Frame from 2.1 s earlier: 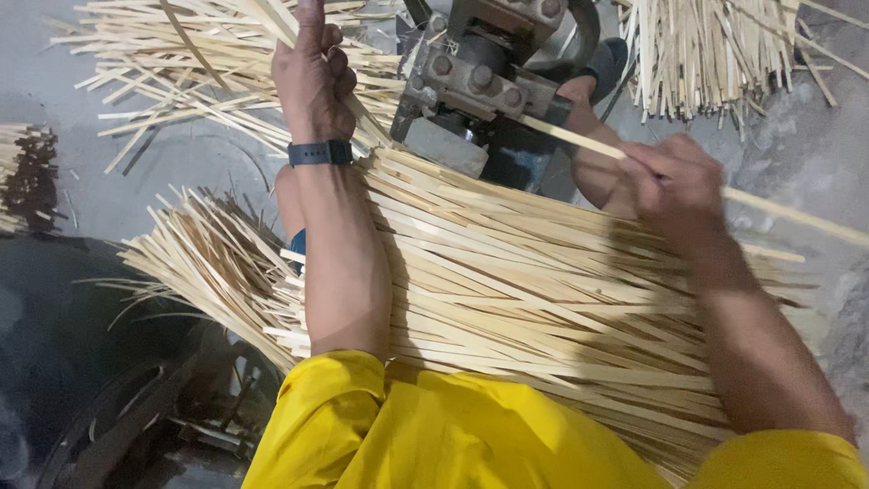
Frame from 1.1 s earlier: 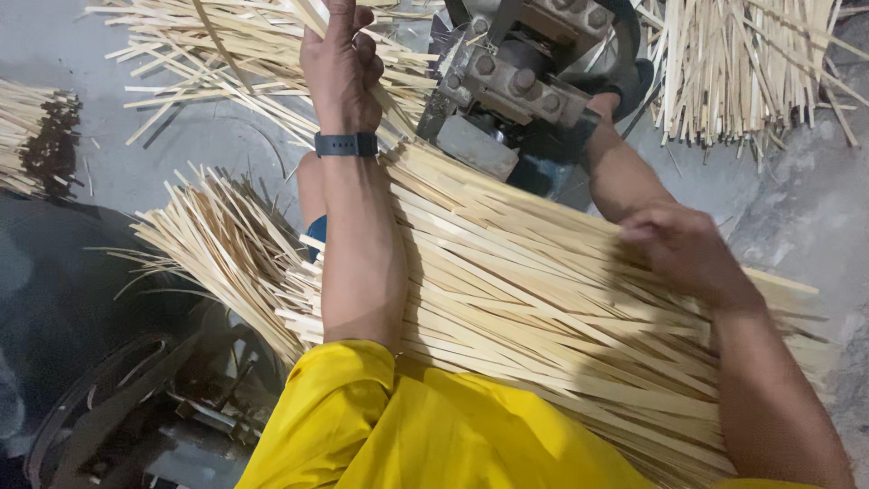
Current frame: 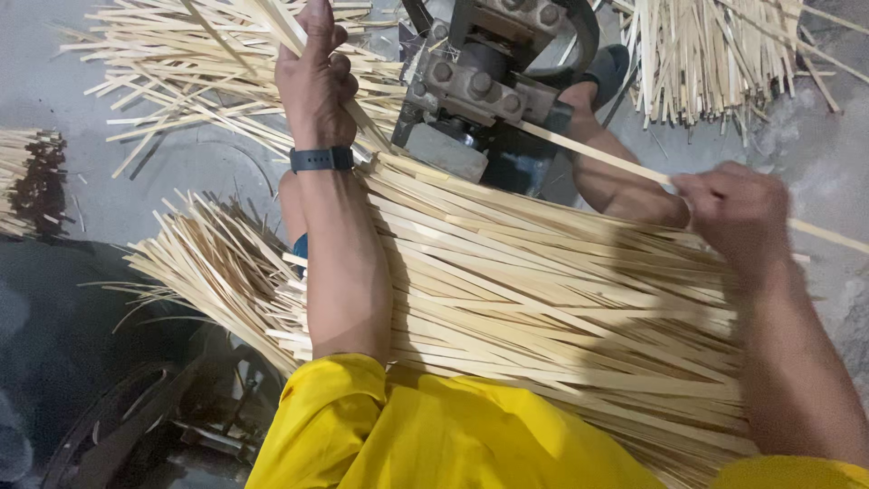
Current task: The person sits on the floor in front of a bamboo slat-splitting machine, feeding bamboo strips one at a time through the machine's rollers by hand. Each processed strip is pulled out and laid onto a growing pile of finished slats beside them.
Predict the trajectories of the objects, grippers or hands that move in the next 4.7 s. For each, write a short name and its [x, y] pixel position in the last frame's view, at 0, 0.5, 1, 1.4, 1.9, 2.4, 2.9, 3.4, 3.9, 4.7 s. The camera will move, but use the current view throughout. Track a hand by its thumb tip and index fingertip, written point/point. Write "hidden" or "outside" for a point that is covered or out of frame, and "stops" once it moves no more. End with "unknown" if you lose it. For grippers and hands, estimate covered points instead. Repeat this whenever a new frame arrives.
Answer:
bunch of split bamboo slats: [316, 65] [320, 68] [323, 67] [323, 66] [320, 66] [321, 67] [327, 64] [289, 63] [299, 66] [316, 66]
thin bamboo strip: [693, 187] [577, 133] hidden hidden hidden hidden hidden hidden hidden hidden
thin bamboo strip: hidden [607, 223] [693, 189] [673, 181] hidden hidden hidden hidden hidden hidden
thin bamboo strip: hidden hidden hidden [691, 223] [667, 207] [688, 199] [567, 128] hidden hidden hidden
thin bamboo strip: hidden hidden hidden hidden hidden hidden [609, 220] [730, 217] [696, 158] hidden
left hand: [317, 8]/[320, 18] [326, 9]/[328, 17] [333, 10]/[334, 18] [338, 10]/[335, 8] [331, 7]/[329, 5] [333, 9]/[330, 6] [326, 3]/[347, 11] [239, 19]/[269, 9] [270, 8]/[299, 11] [293, 5]/[307, 25]
right hand: [679, 176]/[685, 193] [566, 216]/[567, 214] [642, 168]/[635, 168] [575, 164]/[577, 147] [631, 200]/[632, 192] [614, 172]/[617, 158] [566, 218]/[565, 209] [655, 178]/[658, 162] [557, 161]/[558, 143] [621, 232]/[627, 218]

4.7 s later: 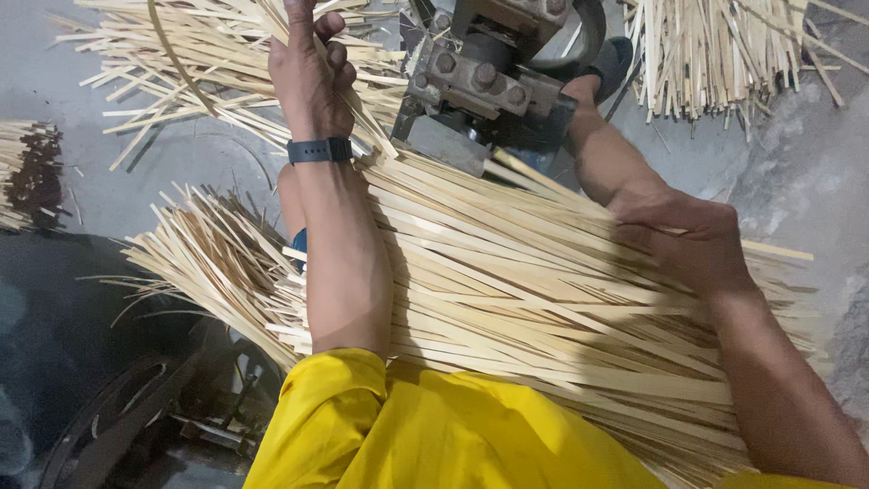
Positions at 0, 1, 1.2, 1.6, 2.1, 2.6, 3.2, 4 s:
bunch of split bamboo slats: [315, 57] [316, 58] [318, 59] [318, 55] [323, 57] [291, 60] [319, 57] [309, 57]
thin bamboo strip: [638, 228] [611, 138] [611, 138] hidden hidden hidden hidden hidden
thin bamboo strip: hidden [624, 219] [667, 194] [689, 198] [561, 120] hidden hidden hidden
thin bamboo strip: hidden hidden hidden hidden [633, 219] [674, 184] hidden hidden
left hand: outside/[306, 15] outside/[320, 15] outside/[324, 12] outside/[324, 12] outside/[341, 14] [250, 7]/outside outside/[316, 3] outside
right hand: [623, 228]/[629, 213] [583, 210]/[588, 201] [637, 193]/[634, 194] [558, 142]/[565, 132] [592, 205]/[595, 199] [625, 159]/[628, 158] [612, 175]/[621, 162] [618, 231]/[615, 215]

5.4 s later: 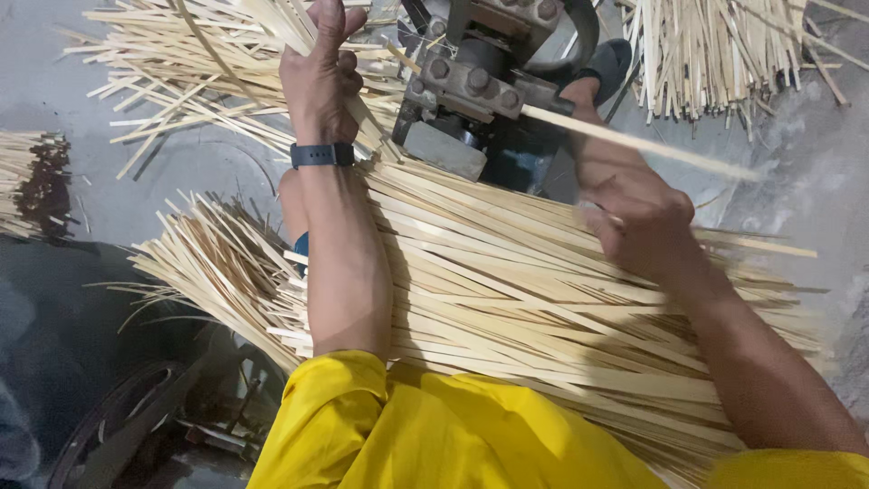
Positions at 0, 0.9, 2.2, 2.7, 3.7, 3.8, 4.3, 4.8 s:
thin bamboo strip: hidden hidden hidden [633, 214] [619, 141] [619, 141] hidden hidden
thin bamboo strip: hidden hidden hidden hidden [664, 211] [661, 209] [684, 210] [636, 178]
left hand: [327, 5]/[327, 14] [327, 3]/[318, 23] [331, 6]/[338, 8] outside/[337, 13] [286, 5]/[310, 31] [292, 5]/[310, 36] [291, 4]/[304, 31] [295, 4]/[303, 27]
right hand: [585, 209]/[590, 198] [665, 172]/[670, 173] [612, 166]/[612, 145] [594, 213]/[594, 204] [557, 185]/[552, 174] [573, 198]/[576, 178] [693, 220]/[681, 211] [742, 233]/[743, 229]

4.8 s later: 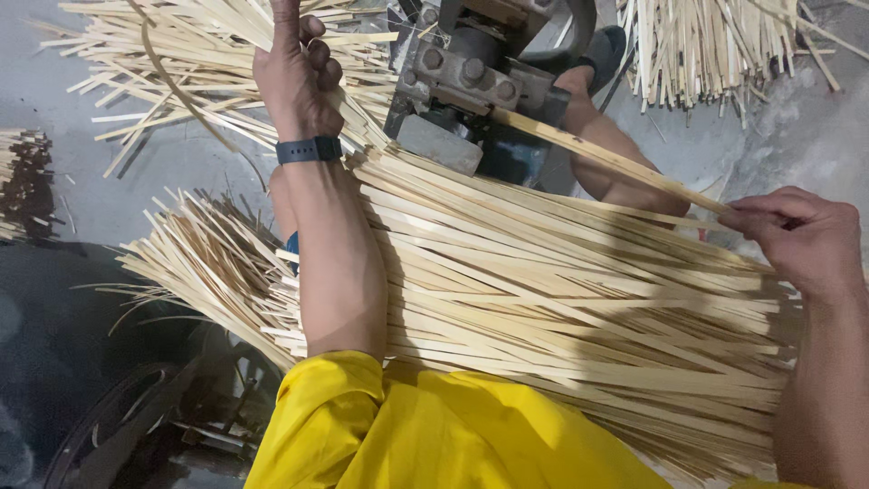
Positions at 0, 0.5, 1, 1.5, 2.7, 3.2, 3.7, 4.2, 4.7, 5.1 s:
thin bamboo strip: hidden [646, 175] [625, 154] hidden hidden hidden hidden hidden hidden hidden
thin bamboo strip: hidden [666, 211] [693, 201] [689, 177] hidden hidden hidden hidden hidden hidden
thin bamboo strip: hidden hidden hidden hidden [612, 215] [613, 219] [627, 155] hidden hidden hidden
thin bamboo strip: hidden hidden hidden hidden hidden hidden hidden hidden [679, 228] [706, 193]
left hand: outside/[291, 16] outside/[297, 21] outside/[311, 5] outside/[309, 1] outside/[310, 5] outside/[313, 2] outside outside/[330, 7] [304, 4]/outside outside
right hand: [737, 222]/[738, 218] [734, 213]/[732, 212] [678, 190]/[679, 177] [700, 190]/[713, 184] [574, 213]/[575, 205] [581, 221]/[582, 216] [733, 189]/[729, 201] [603, 154]/[605, 149] [557, 226]/[559, 218] [679, 181]/[673, 185]

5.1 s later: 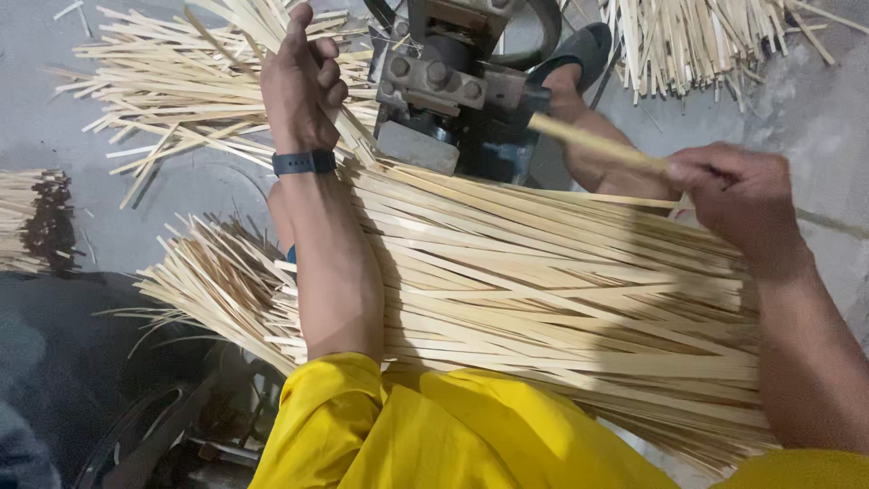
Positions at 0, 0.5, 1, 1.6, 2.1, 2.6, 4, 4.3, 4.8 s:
bunch of split bamboo slats: [296, 65] [296, 65] [286, 68] [276, 70] [279, 63] [278, 63] [284, 61] [288, 59] [293, 63]
thin bamboo strip: [699, 177] [649, 167] hidden hidden hidden hidden hidden hidden hidden
thin bamboo strip: hidden hidden hidden [612, 190] [664, 169] [546, 124] hidden hidden hidden
thin bamboo strip: hidden hidden hidden hidden hidden hidden [678, 149] [662, 159] hidden
left hand: [293, 22]/[308, 6] [295, 20]/[310, 16] [314, 34]/[300, 43] [315, 56]/[293, 45] [291, 23]/[293, 28] [321, 24]/[293, 18] [275, 22]/[294, 12] [283, 14]/[303, 35] [287, 13]/[303, 39]
right hand: [670, 167]/[665, 171] [547, 143]/[540, 122] [592, 150]/[593, 152] [586, 195]/[588, 189] [573, 136]/[577, 135] [571, 146]/[573, 143] [662, 142]/[663, 140] [563, 131]/[556, 117] [520, 202]/[518, 192]

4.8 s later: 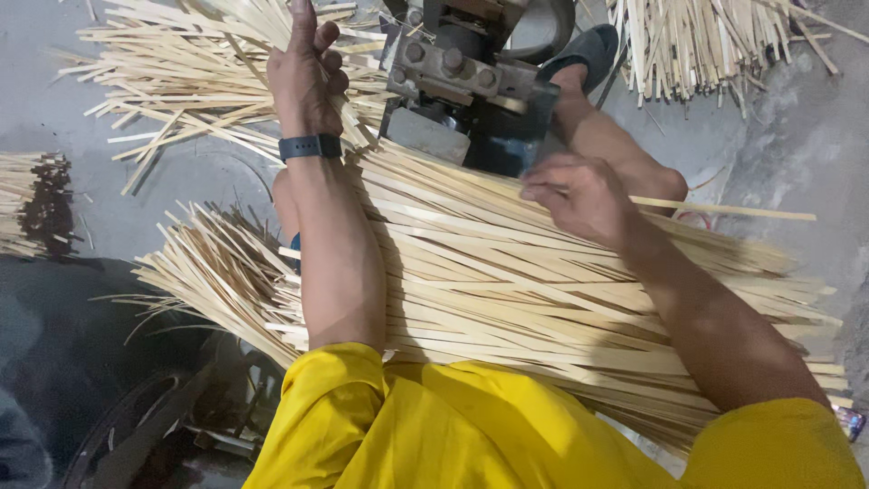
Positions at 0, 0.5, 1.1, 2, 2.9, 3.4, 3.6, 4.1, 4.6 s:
bunch of split bamboo slats: [301, 52] [297, 48] [297, 48] [328, 42] [89, 52] [203, 307] [225, 312] hidden hidden
thin bamboo strip: [584, 197] [670, 156] [551, 120] hidden hidden hidden hidden hidden hidden
thin bamboo strip: hidden hidden hidden hidden hidden [602, 198] [605, 198] [617, 198] [689, 160]
left hand: outside/[313, 28] outside/[336, 26] [313, 1]/[333, 22] [386, 32]/[394, 39] [73, 9]/[104, 49] [258, 303]/[245, 314] [278, 292]/[224, 305] outside [315, 11]/[325, 17]
right hand: [525, 198]/[523, 188] [639, 143]/[636, 137] [561, 126]/[566, 125] [461, 29]/outside [562, 129]/[559, 108] [552, 208]/[551, 188] [561, 198]/[557, 190] [592, 195]/[586, 189] [672, 149]/[675, 149]

